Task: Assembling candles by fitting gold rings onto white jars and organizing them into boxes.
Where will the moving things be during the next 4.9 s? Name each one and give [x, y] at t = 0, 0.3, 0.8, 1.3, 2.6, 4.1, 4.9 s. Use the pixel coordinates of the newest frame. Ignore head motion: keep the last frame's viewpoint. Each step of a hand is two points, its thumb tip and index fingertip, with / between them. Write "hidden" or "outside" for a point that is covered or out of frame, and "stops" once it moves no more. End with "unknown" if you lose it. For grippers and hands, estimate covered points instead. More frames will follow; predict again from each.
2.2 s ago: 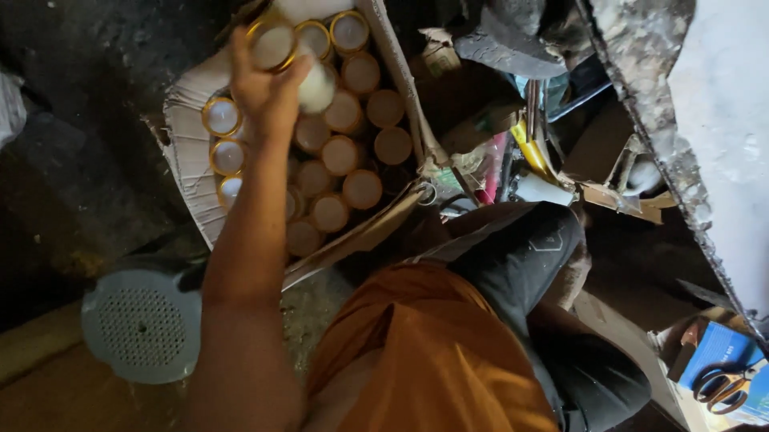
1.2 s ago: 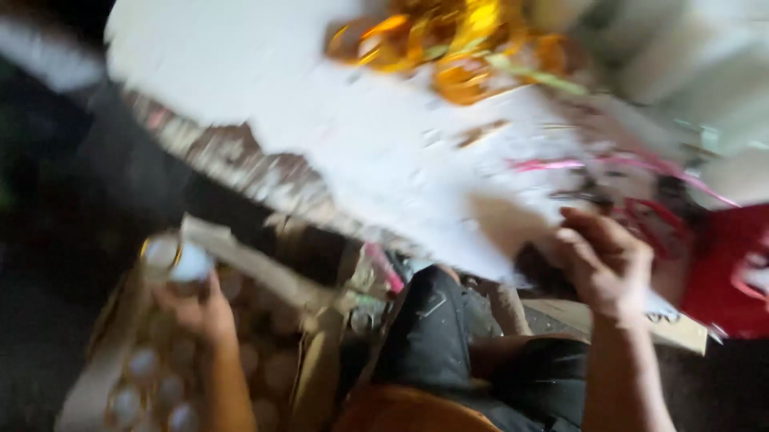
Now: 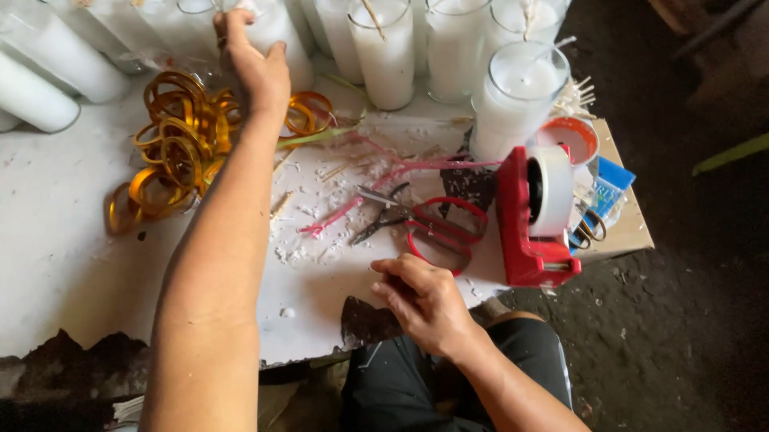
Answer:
white candle in glass jar: [276, 42] [248, 45] [282, 284] [324, 293] [334, 264] stops
red-handled scissors: [433, 226] [433, 226] [421, 225] [435, 242] [405, 270] [440, 242] [436, 244]
bunch of gold rings tied with green string: [186, 168] [186, 168] [186, 168] [186, 168] [186, 168] [184, 193] [122, 200]
left hand: [275, 42]/[254, 20] [250, 51]/[213, 39] [278, 288]/[237, 287] [350, 324]/[251, 268] [359, 308]/[288, 253] [208, 208]/[203, 195] [167, 216]/[144, 206]
right hand: [376, 287]/[374, 268] [379, 286]/[375, 268] [439, 239]/[433, 216] [424, 265]/[412, 218] [406, 292]/[395, 242] [405, 263]/[412, 242] [402, 263]/[409, 248]

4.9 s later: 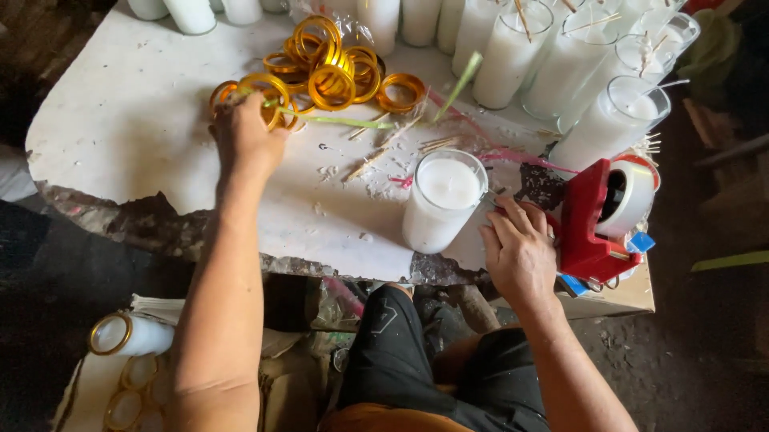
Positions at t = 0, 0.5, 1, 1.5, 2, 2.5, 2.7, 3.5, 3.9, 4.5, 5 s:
white candle in glass jar: [442, 202] [442, 202] [442, 202] [442, 202] [439, 204] [460, 202] [466, 205] [384, 257] [392, 251] [415, 258] [424, 274]
red-handled scissors: [523, 214] [523, 215] [515, 233] stops
gold ring: hidden hidden [337, 163] [374, 240] [529, 187] [535, 245] [517, 237] [419, 251] [491, 202] [483, 239] [500, 208]
gold ring: hidden hidden [327, 166] [356, 231] [337, 218] stops
left hand: [286, 129]/[273, 114] [387, 109]/[399, 109] [330, 160]/[320, 138] [355, 245]/[342, 224] [455, 259]/[398, 174] [465, 230]/[449, 127] [479, 227]/[489, 138] [383, 291]/[336, 256] [393, 299]/[342, 262] [408, 307]/[359, 261] [418, 324]/[366, 265]
right hand: [482, 225]/[490, 216] [487, 227]/[492, 216] [475, 241]/[478, 232] [387, 276]/[385, 269] [556, 178]/[548, 164] [521, 262]/[564, 213] [518, 259]/[560, 211] [431, 267]/[447, 249] [468, 242]/[498, 212] [449, 258]/[461, 249] [448, 261]/[473, 206]

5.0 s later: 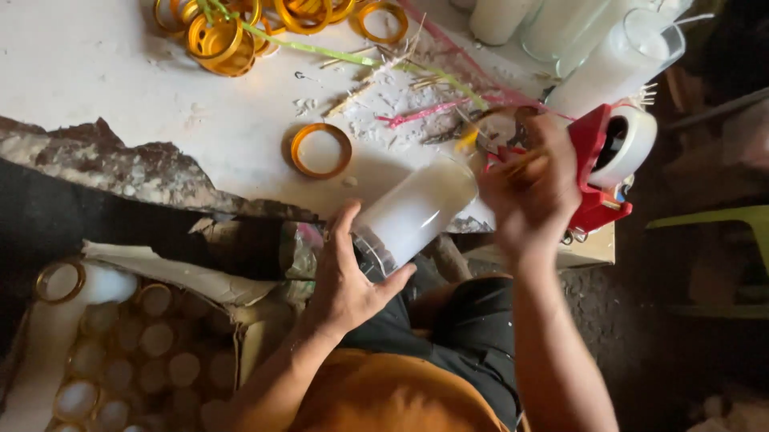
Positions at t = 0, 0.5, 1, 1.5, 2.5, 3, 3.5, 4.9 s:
white candle in glass jar: [416, 214] [416, 184] [461, 139] [461, 143] [464, 129] [468, 137] [463, 133] [463, 129]
gold ring: [505, 142] [532, 138] [469, 116] [471, 121] [473, 106] [477, 111] [474, 107] [476, 104]
left hand: [409, 265]/[357, 201] [449, 220]/[387, 123] [492, 175]/[442, 69] [489, 170]/[461, 85] [477, 170]/[452, 60] [374, 136]/[372, 111] [468, 183]/[436, 70] [492, 161]/[448, 59]
right hand: [446, 198]/[479, 136] [546, 151]/[583, 108] [492, 86]/[482, 70] [502, 100]/[487, 84] [508, 151]/[532, 101] [653, 208]/[671, 196] [651, 194]/[664, 173] [503, 139]/[526, 93]

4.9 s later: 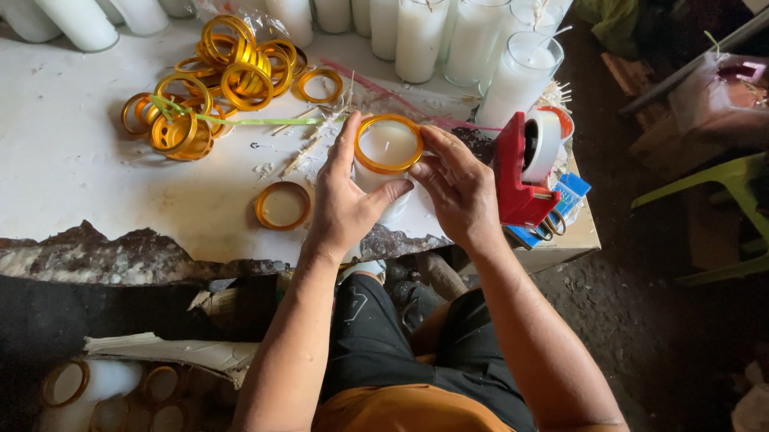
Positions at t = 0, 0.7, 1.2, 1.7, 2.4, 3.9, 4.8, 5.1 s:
white candle in glass jar: [386, 166] [386, 170] [386, 170] [386, 170] [386, 170] [391, 167] [367, 188] [342, 184]
gold ring: [388, 144] [389, 148] [389, 148] [389, 148] [389, 148] [392, 150] [368, 170] [339, 167]
left hand: [413, 186]/[356, 115] [388, 201]/[341, 167] [538, 229]/[551, 231] [546, 210]/[556, 224] [391, 217]/[401, 213] [422, 182]/[360, 123] [388, 215]/[361, 131] [364, 209]/[335, 129]
right hand: [414, 168]/[424, 128] [532, 177]/[555, 144] [561, 194]/[601, 156] [561, 397]/[592, 383] [541, 259]/[549, 252] [482, 152]/[484, 157] [429, 212]/[429, 210] [445, 189]/[448, 174]

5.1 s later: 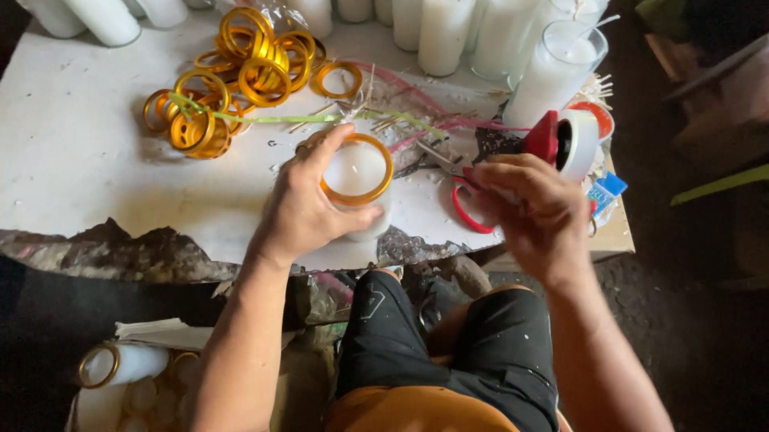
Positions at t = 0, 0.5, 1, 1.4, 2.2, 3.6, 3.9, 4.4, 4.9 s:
white candle in glass jar: [358, 186] [364, 191] [362, 192] [364, 194] [382, 175] stops
gold ring: [356, 169] [362, 175] [360, 175] [362, 178] [380, 159] [381, 149] stops
left hand: [380, 212]/[351, 129] [387, 217]/[356, 131] [384, 218]/[354, 130] [376, 223]/[360, 135] [404, 205]/[357, 123] [526, 292]/[520, 288] [584, 228]/[592, 229] [582, 219]/[595, 231] [580, 229]/[591, 232]
right hand: [467, 195]/[470, 180] [398, 258]/[414, 191] [420, 223]/[419, 224] [411, 177]/[433, 180] [425, 141]/[411, 128] [607, 188]/[614, 172] [603, 210]/[650, 173] [598, 411]/[643, 401] [572, 353]/[589, 333]

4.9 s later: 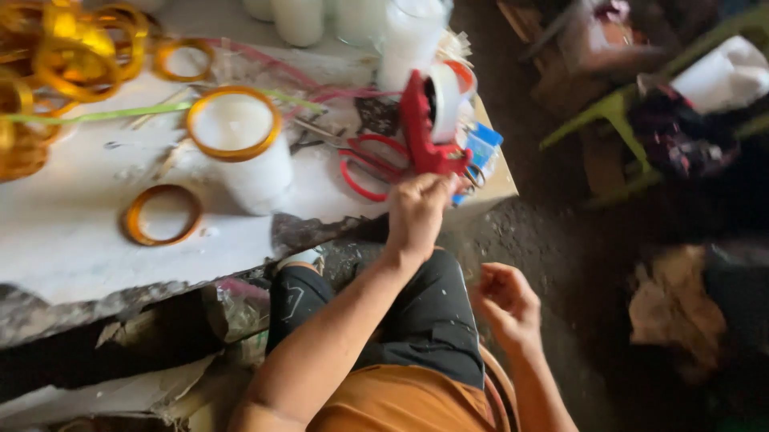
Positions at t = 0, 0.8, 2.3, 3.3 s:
white candle in glass jar: [244, 150] [243, 152] [253, 154] [263, 185]
gold ring: [234, 122] [229, 125] [240, 133] [252, 163]
left hand: [455, 177]/[465, 179] [158, 147]/[166, 134] [281, 183]/[166, 96] [245, 231]/[201, 87]
right hand: [474, 292]/[484, 271] [355, 186]/[341, 183] [266, 134]/[253, 123] [287, 178]/[259, 105]

